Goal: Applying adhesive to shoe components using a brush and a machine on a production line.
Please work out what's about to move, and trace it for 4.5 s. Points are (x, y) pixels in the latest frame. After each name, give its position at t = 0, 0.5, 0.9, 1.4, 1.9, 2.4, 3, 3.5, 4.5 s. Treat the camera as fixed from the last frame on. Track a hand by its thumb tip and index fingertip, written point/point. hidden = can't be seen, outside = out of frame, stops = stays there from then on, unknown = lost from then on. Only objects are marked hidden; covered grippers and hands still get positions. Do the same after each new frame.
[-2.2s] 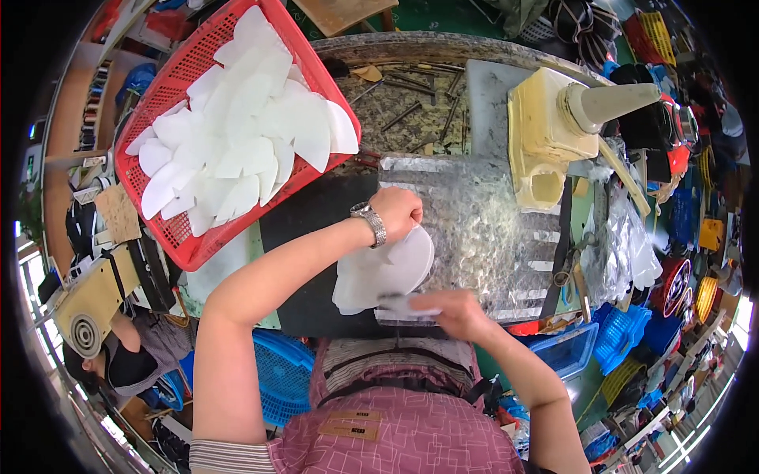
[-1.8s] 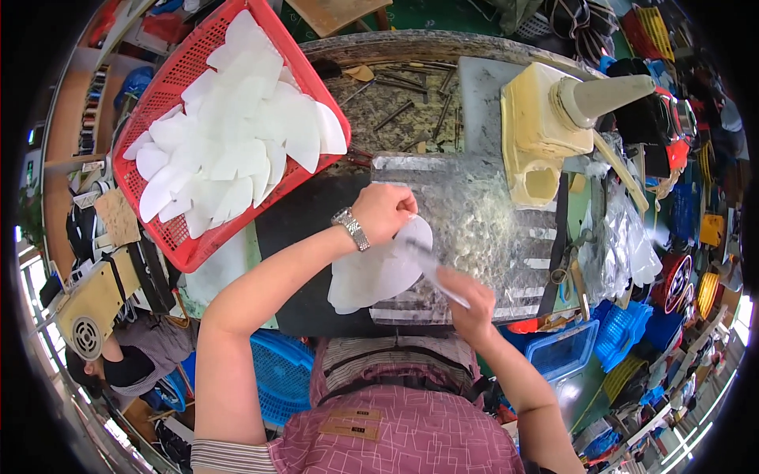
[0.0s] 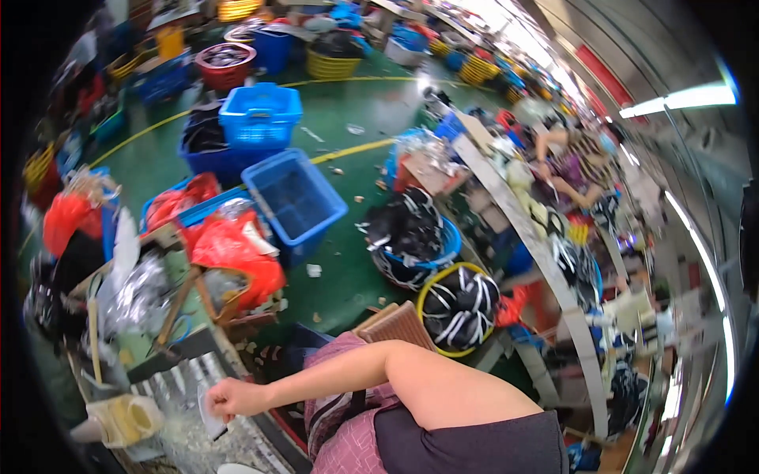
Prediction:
glue brush with white handle: (212, 416) (261, 383) (257, 373) (275, 359) (275, 369) (272, 385) (266, 407) (257, 399) (171, 384)
right hand: (214, 413)/(217, 414) (262, 381)/(265, 385) (261, 367)/(262, 371) (276, 356)/(276, 361) (278, 368)/(276, 370) (273, 383)/(273, 386) (270, 402)/(269, 404) (258, 386)/(257, 389) (163, 373)/(166, 377)

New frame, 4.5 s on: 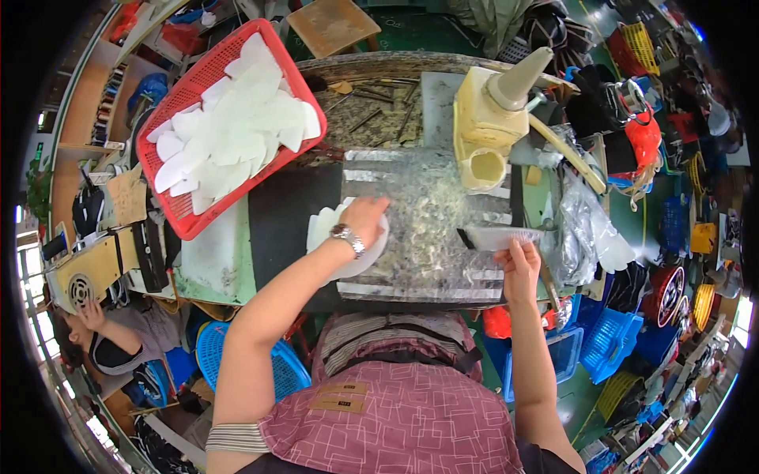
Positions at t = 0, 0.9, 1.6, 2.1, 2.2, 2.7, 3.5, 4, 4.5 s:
glue brush with white handle: (500, 238) (416, 248) (508, 220) (480, 202) (474, 238) (500, 209) (498, 205) (439, 212) (440, 250)
white notched half-moon piece: (372, 241) (411, 244) (437, 198) (424, 226) (432, 222) (341, 210) (205, 196) stops
white notched half-moon piece: hidden hidden hidden hidden hidden (346, 238) (391, 239) (396, 236) (422, 229)
left hand: (380, 226)/(384, 201) (401, 200)/(413, 194) (406, 248)/(422, 234) (409, 281)/(408, 278) (409, 277)/(408, 273) (187, 217)/(175, 199) (379, 207)/(383, 204) (388, 194)/(402, 180) (404, 281)/(414, 274)
right hand: (516, 241)/(510, 239) (438, 245)/(431, 236) (508, 233)/(504, 229) (467, 232)/(462, 229) (472, 247)/(468, 247) (515, 218)/(510, 216) (506, 214)/(500, 212) (440, 239)/(434, 226) (462, 237)/(458, 232)

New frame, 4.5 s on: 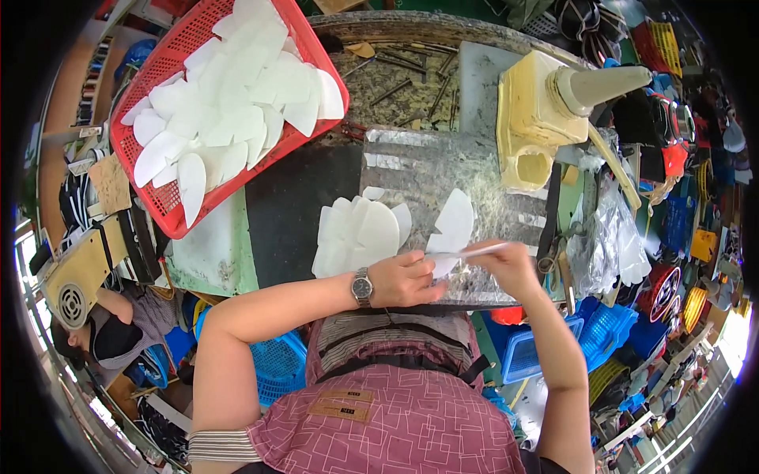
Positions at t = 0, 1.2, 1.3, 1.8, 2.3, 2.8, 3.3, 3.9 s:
glue brush with white handle: (468, 254) (554, 171) (577, 178) (522, 224) (484, 175) (494, 266) (454, 224) (532, 231)
white notched half-moon piece: (377, 235) (377, 235) (372, 247) (436, 211) (441, 203) (449, 201) (442, 211) hidden
left hand: (428, 287)/(441, 282) (368, 218)/(378, 187) (377, 214)/(387, 188) (415, 180)/(413, 176) (425, 156)/(430, 156) (430, 175)/(432, 169) (426, 270)/(439, 269) (244, 194)/(240, 186)
right hand: (494, 242)/(490, 235) (570, 181)/(565, 179) (580, 187)/(575, 184) (531, 232)/(526, 226) (474, 205)/(466, 194) (496, 267)/(488, 260) (478, 217)/(473, 208) (541, 242)/(537, 234)

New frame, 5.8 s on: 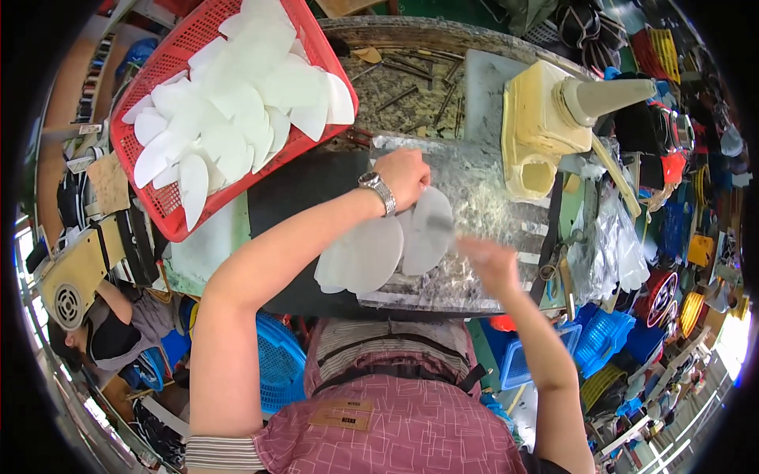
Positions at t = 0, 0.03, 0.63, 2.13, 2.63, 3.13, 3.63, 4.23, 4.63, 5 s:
glue brush with white handle: (457, 235) (445, 260) (475, 189) (531, 218) (433, 233) (447, 296) (485, 240) (561, 237) (566, 185) (450, 248)
white notched half-moon piece: (427, 231) (424, 230) (448, 221) hidden hidden hidden hidden hidden hidden hidden
white notched half-moon piece: (378, 255) (378, 255) (378, 255) (374, 250) (419, 230) (425, 231) (466, 235) (331, 95) hidden hidden
left hand: (421, 181)/(420, 182) (420, 183)/(419, 184) (419, 275)/(428, 271) (375, 223)/(384, 198) (400, 187)/(398, 187) (411, 198)/(413, 193) (433, 288)/(441, 282) (240, 105)/(244, 97) (361, 171)/(361, 138) (412, 200)/(425, 184)
right hand: (451, 290)/(440, 283) (451, 290)/(442, 283) (470, 253)/(463, 244) (554, 217)/(548, 218) (449, 237)/(442, 231) (468, 294)/(460, 286) (493, 257)/(490, 247) (575, 246)/(570, 242) (583, 194)/(576, 191) (461, 251)/(455, 244)

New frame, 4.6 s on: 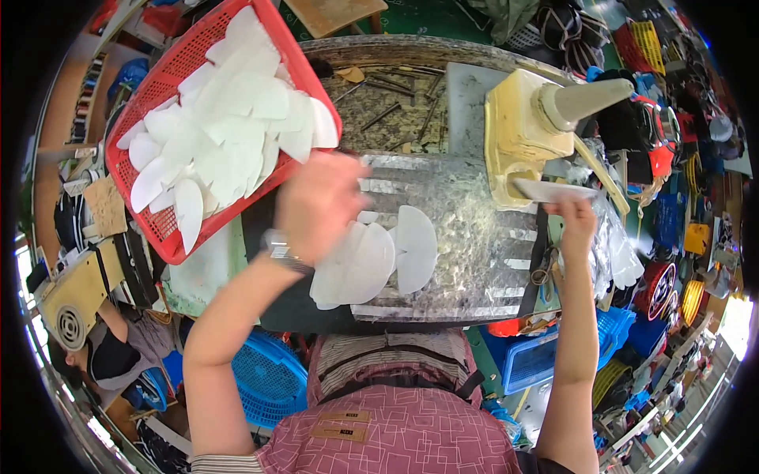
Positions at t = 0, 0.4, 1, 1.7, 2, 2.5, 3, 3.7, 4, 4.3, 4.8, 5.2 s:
glue brush with white handle: (553, 191) (439, 263) (429, 273) (429, 308) (519, 225) (482, 233) (522, 245) (485, 239) (382, 272) (379, 319) (468, 222) (440, 315)
white notched half-moon piece: (415, 249) (415, 251) (417, 259) (409, 253) (439, 236) (442, 239) (229, 122) (254, 96) (254, 96) (254, 96) (254, 96) hidden
white notched half-moon piece: hidden hidden hidden hidden hidden hidden (373, 263) (375, 268) (376, 261) (375, 262) (434, 253) (427, 248)
left hand: (348, 193)/(345, 162) (401, 218)/(412, 201) (408, 223)/(426, 216) (396, 213)/(409, 197) (414, 286)/(429, 278) (416, 299)/(417, 299) (171, 151)/(174, 139) (366, 239)/(370, 228) (368, 218)/(372, 218) (370, 221)/(373, 216) (410, 307)/(430, 306) (405, 305)/(414, 299)
right hand: (570, 199)/(563, 197) (451, 265)/(444, 258) (444, 281)/(438, 273) (452, 302)/(444, 298) (518, 239)/(512, 236) (484, 260)/(478, 255) (537, 251)/(532, 249) (496, 248)/(492, 243) (407, 286)/(391, 278) (415, 315)/(400, 314) (469, 238)/(466, 229) (465, 313)/(459, 307)

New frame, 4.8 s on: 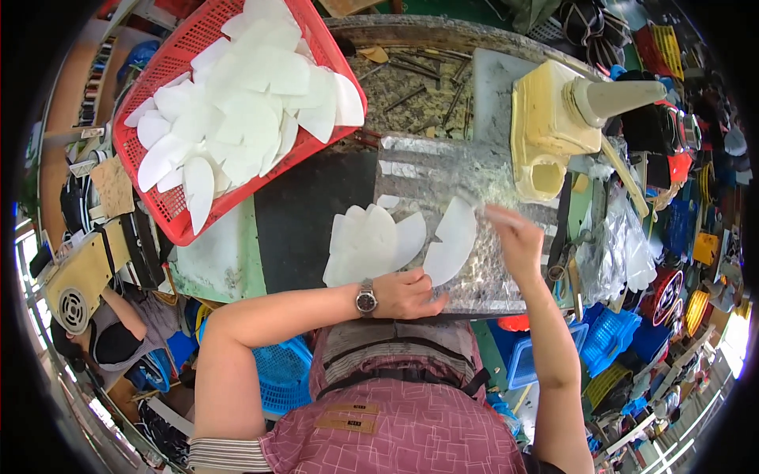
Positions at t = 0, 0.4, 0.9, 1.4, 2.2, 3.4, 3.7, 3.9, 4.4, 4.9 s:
glue brush with white handle: (489, 212) (454, 305) (519, 252) (571, 202) (450, 245) (529, 251) (511, 238) (530, 240) (567, 183) (440, 233)
white notched half-moon piece: (452, 242) (446, 237) (192, 133) stops
white notched half-moon piece: (408, 239) (408, 239) (408, 239) (412, 235) (419, 229) (288, 64) (256, 29) (269, 45) stops
small stack of white half-moon pieces: hidden hidden hidden hidden (369, 252) (369, 252) (369, 252) (369, 252) (404, 259) (425, 239)
left hand: (425, 296)/(446, 296) (420, 294)/(430, 288) (149, 158)/(140, 142) (407, 229)/(421, 207) (405, 181)/(407, 184) (362, 220)/(361, 212) (217, 82)/(204, 81) (301, 161)/(278, 121) (404, 225)/(401, 214) (411, 186)/(429, 178)
right hand: (489, 229)/(486, 219) (480, 305)/(474, 298) (536, 265)/(532, 263) (571, 209)/(568, 205) (456, 255)/(443, 245) (530, 263)/(525, 261) (524, 246)/(519, 244) (538, 248)/(533, 246) (571, 195)/(569, 190) (465, 231)/(458, 222)

